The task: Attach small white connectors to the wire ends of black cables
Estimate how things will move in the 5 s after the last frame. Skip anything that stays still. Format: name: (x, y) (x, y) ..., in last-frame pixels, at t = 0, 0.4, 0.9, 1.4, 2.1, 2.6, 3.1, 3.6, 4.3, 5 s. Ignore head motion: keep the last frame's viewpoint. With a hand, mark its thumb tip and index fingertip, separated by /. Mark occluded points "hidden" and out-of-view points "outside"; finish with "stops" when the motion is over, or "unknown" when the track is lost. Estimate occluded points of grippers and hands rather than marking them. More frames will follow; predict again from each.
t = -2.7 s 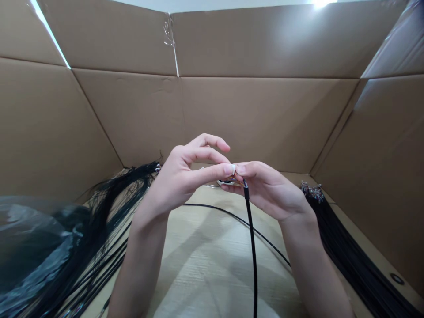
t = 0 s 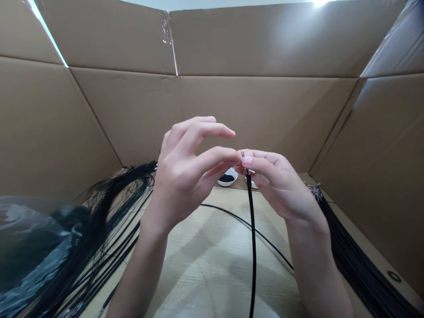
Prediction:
black cable with loose colored wire ends: (254, 234) (245, 234) (248, 233) (255, 233) (254, 239) (257, 239) stops
left hand: (233, 158)/(240, 166) (231, 157)/(236, 162) (234, 157)/(233, 158) (236, 160)/(236, 168) (241, 166)/(239, 176) (243, 169)/(241, 178) (244, 168)/(243, 177) (241, 170)/(240, 180) (241, 167)/(240, 177) (242, 165)/(244, 172)
right hand: (237, 157)/(246, 177) (235, 160)/(238, 167) (238, 158)/(240, 168) (239, 161)/(242, 172) (243, 170)/(250, 178) (248, 173)/(255, 181) (249, 172)/(256, 181) (244, 176)/(249, 183) (242, 169)/(247, 178) (243, 170)/(249, 177)

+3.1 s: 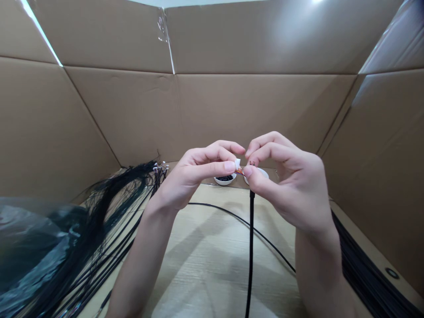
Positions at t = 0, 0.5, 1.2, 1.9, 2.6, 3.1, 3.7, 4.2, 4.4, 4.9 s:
left hand: (239, 167)/(238, 176) (236, 169)/(235, 179) (236, 166)/(235, 176) (237, 164)/(238, 171) (241, 165)/(245, 168) (242, 161)/(245, 166) (243, 163)/(243, 168) (242, 162)/(243, 166) (243, 162)/(245, 165) (245, 163)/(246, 165)
right hand: (244, 171)/(251, 180) (239, 175)/(244, 183) (237, 168)/(242, 177) (238, 169)/(244, 176) (239, 165)/(244, 176) (240, 162)/(242, 172) (243, 163)/(247, 174) (242, 161)/(246, 171) (243, 161)/(247, 172) (241, 162)/(245, 174)

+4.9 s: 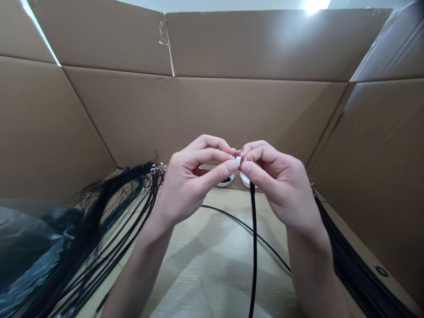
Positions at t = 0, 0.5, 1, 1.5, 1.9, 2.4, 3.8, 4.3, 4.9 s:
black cable with loose colored wire ends: (255, 237) (253, 238) (249, 239) (237, 239) (238, 239) (240, 238) (215, 244) (212, 258) (234, 255)
small white connector: (238, 162) (239, 161) (240, 163) (235, 157) (240, 160) (244, 155) (239, 161) (206, 183) (213, 180)
left hand: (243, 166)/(244, 168) (244, 167)/(245, 168) (242, 166)/(246, 169) (235, 160)/(238, 167) (237, 162)/(236, 171) (237, 157)/(235, 168) (231, 164)/(233, 174) (204, 171)/(207, 183) (217, 177)/(214, 193)
right hand: (240, 165)/(243, 177) (240, 163)/(244, 175) (239, 167)/(242, 178) (240, 162)/(239, 171) (237, 163)/(239, 158) (240, 155)/(243, 157) (246, 151)/(212, 167) (215, 178)/(200, 201) (224, 181)/(217, 198)

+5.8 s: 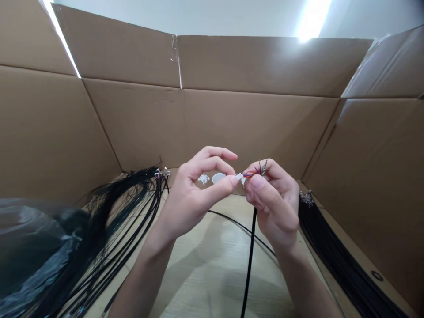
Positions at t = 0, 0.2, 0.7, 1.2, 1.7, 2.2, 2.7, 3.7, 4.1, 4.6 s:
black cable with loose colored wire ends: (252, 243) (258, 244) (258, 243) (264, 240) (255, 247) outside outside outside hidden outside
small white connector: (238, 178) (238, 177) (248, 172) (235, 159) (251, 166) (310, 217) (224, 257) (124, 303) hidden outside
black cable with white connectors: (235, 223) (235, 223) (235, 223) (235, 223) (235, 223) (235, 223) (235, 223) (249, 285) outside hidden
left hand: (239, 178)/(238, 188) (238, 176)/(237, 187) (244, 170)/(248, 182) (233, 160)/(240, 171) (250, 166)/(252, 178) (324, 222)/(308, 228) (233, 238)/(229, 237) outside/(133, 307) unknown
right hand: (245, 177)/(246, 185) (241, 175)/(246, 185) (251, 171)/(254, 179) (258, 164)/(258, 173) (253, 165)/(254, 179) (306, 214)/(312, 259) (260, 296)/(282, 291) (209, 249)/(223, 238) unknown

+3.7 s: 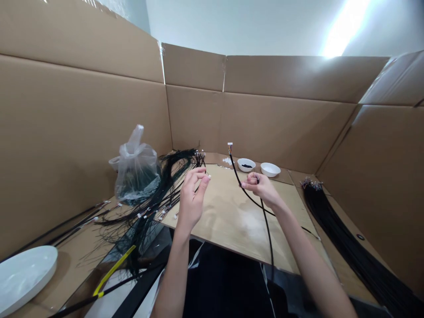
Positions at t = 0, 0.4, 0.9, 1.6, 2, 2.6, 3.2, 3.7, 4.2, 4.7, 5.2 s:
black cable with loose colored wire ends: (270, 237) (282, 269) (272, 228) (254, 225) (253, 224) (258, 229) (257, 229) (254, 230) (252, 232) (259, 234) (268, 237)
small white connector: (209, 177) (235, 201) (219, 192) (215, 212) (230, 210) (254, 248) (252, 245) (254, 253) (254, 252) (254, 254) (256, 256)
black cable with white connectors: (258, 205) (256, 244) (251, 239) (266, 240) (251, 240) stops
left hand: (207, 177)/(209, 183) (233, 201)/(236, 205) (221, 187)/(221, 191) (216, 206)/(213, 203) (227, 210)/(230, 214) (247, 246)/(254, 246) (244, 244)/(251, 246) (244, 252)/(250, 252) (243, 250)/(251, 251) (246, 251)/(252, 253) (246, 252)/(253, 258)
right hand: (238, 181)/(245, 181) (240, 233)/(255, 221) (250, 216)/(258, 214) (253, 222)/(250, 233) (254, 224)/(248, 230) (258, 230)/(252, 235) (258, 230)/(250, 234) (255, 230)/(248, 236) (253, 233)/(246, 238) (254, 240)/(252, 236) (256, 240)/(264, 236)

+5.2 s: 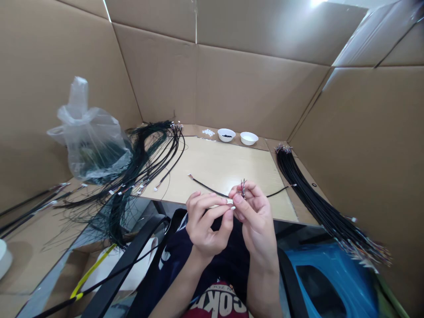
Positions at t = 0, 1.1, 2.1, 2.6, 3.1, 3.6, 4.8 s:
black cable with loose colored wire ends: (243, 191) (265, 191) (261, 191) (254, 195) (258, 205) (272, 195) (278, 194)
small white connector: (233, 208) (241, 195) (235, 202) (237, 204) (238, 207) (249, 203) (246, 197)
left hand: (224, 208)/(230, 211) (235, 198)/(242, 201) (232, 199)/(228, 183) (233, 200)/(239, 201) (233, 204)/(240, 208) (244, 202)/(253, 200) (242, 192)/(248, 197)
right hand: (232, 195)/(240, 191) (255, 190)/(264, 191) (249, 192)/(256, 194) (243, 197)/(255, 190) (242, 203)/(265, 192) (257, 194)/(269, 190) (264, 190)/(280, 193)

